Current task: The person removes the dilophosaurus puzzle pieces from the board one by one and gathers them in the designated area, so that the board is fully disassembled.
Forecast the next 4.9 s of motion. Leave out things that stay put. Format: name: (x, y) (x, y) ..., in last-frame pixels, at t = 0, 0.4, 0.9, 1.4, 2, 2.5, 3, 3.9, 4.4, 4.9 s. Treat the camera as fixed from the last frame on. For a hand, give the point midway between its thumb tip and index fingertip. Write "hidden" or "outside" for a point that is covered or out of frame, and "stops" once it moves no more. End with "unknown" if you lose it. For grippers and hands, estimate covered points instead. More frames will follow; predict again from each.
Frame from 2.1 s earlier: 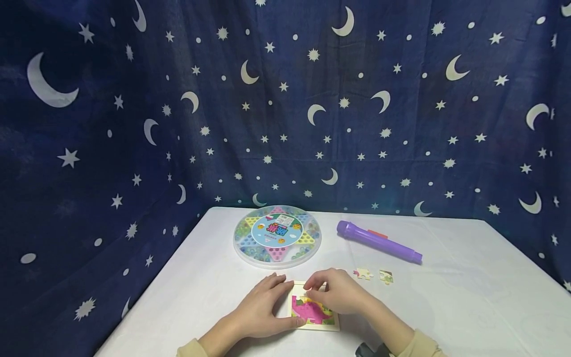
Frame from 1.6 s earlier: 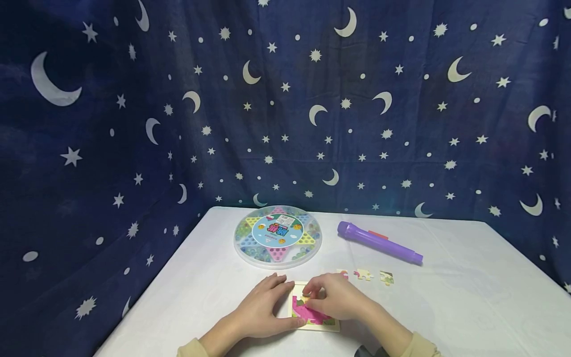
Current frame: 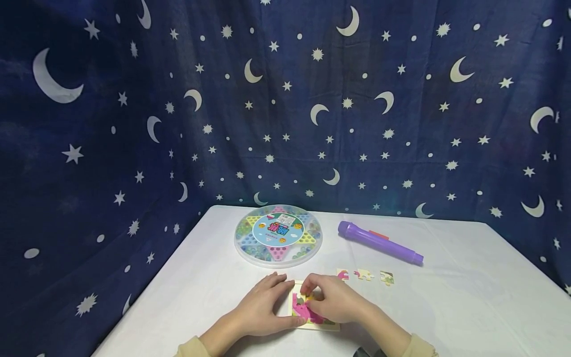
pink and green puzzle piece: (299, 300) (298, 300) (298, 300) (299, 300) (300, 297) (306, 298) (320, 294) (341, 288) stops
square wooden puzzle board: (315, 304) (315, 304) (315, 304) (315, 304) (315, 304) (315, 304) (315, 304) (309, 305) (301, 304) (303, 304)
right hand: (307, 304) (303, 301) (303, 302) (303, 303) (306, 297) (313, 298) (326, 293) (346, 286) (351, 293) (351, 291)

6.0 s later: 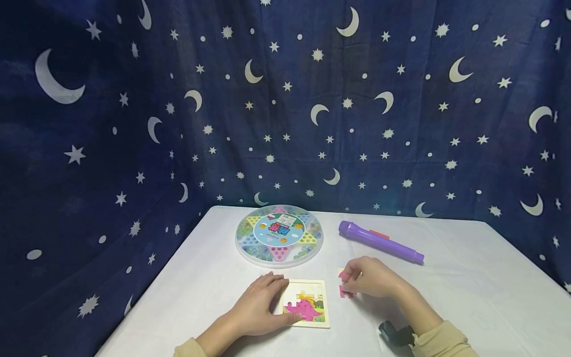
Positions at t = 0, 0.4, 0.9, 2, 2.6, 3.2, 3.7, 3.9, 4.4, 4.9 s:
right hand: (347, 290) (340, 291) (330, 289) (314, 292) (311, 300) (311, 301) (310, 300) (309, 299) stops

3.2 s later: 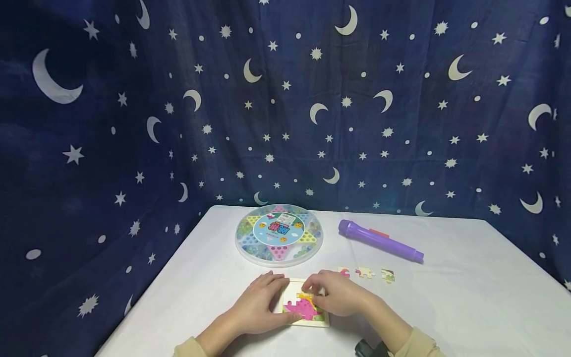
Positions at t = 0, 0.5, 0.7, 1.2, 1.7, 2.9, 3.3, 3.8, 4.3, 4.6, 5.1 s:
pink and yellow puzzle piece: (305, 300) (304, 298) (304, 297) (304, 297) (303, 297) (323, 289) (348, 288) (361, 291) (369, 290) stops
right hand: (310, 300) (309, 299) (309, 298) (308, 297) (305, 296) (327, 283) (351, 284) (367, 288) (371, 286) stops

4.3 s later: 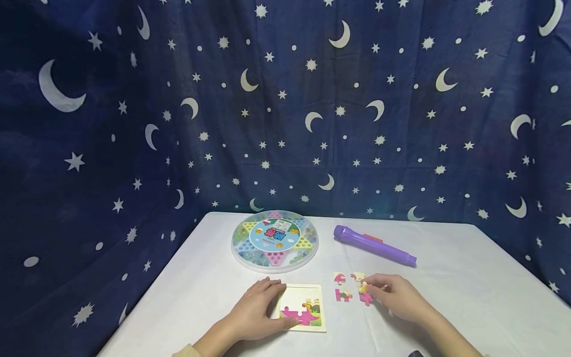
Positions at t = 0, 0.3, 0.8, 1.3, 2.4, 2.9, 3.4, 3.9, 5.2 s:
right hand: (366, 290) (368, 290) (369, 292) (369, 289) (330, 277) (323, 299) (319, 307) stops

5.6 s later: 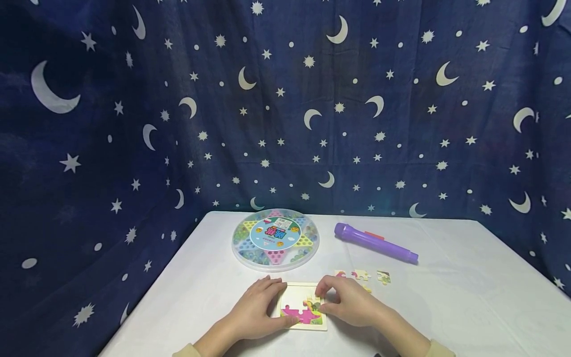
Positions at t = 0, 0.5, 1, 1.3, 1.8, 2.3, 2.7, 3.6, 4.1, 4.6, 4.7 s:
green and yellow puzzle piece: (313, 304) (312, 303) (310, 302) (310, 302) (311, 301) (324, 291) (330, 294) (355, 290) (366, 291) (378, 294) (379, 295)
right hand: (320, 306) (317, 304) (317, 305) (316, 305) (318, 302) (331, 292) (340, 296) (364, 288) (376, 289) (388, 293) (389, 292)

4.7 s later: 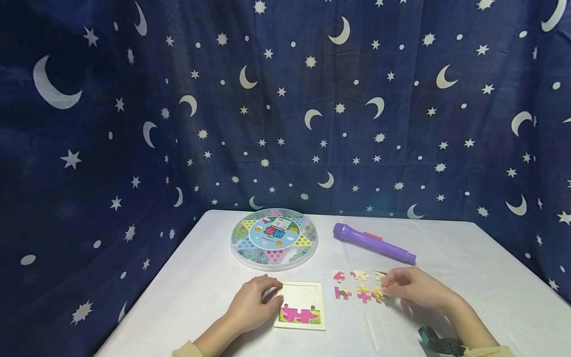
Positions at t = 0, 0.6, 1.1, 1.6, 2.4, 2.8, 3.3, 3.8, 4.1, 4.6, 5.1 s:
right hand: (387, 292) (389, 292) (391, 292) (392, 294) (382, 281) (351, 289) (314, 305) (296, 316) (292, 317) (297, 315) (297, 315)

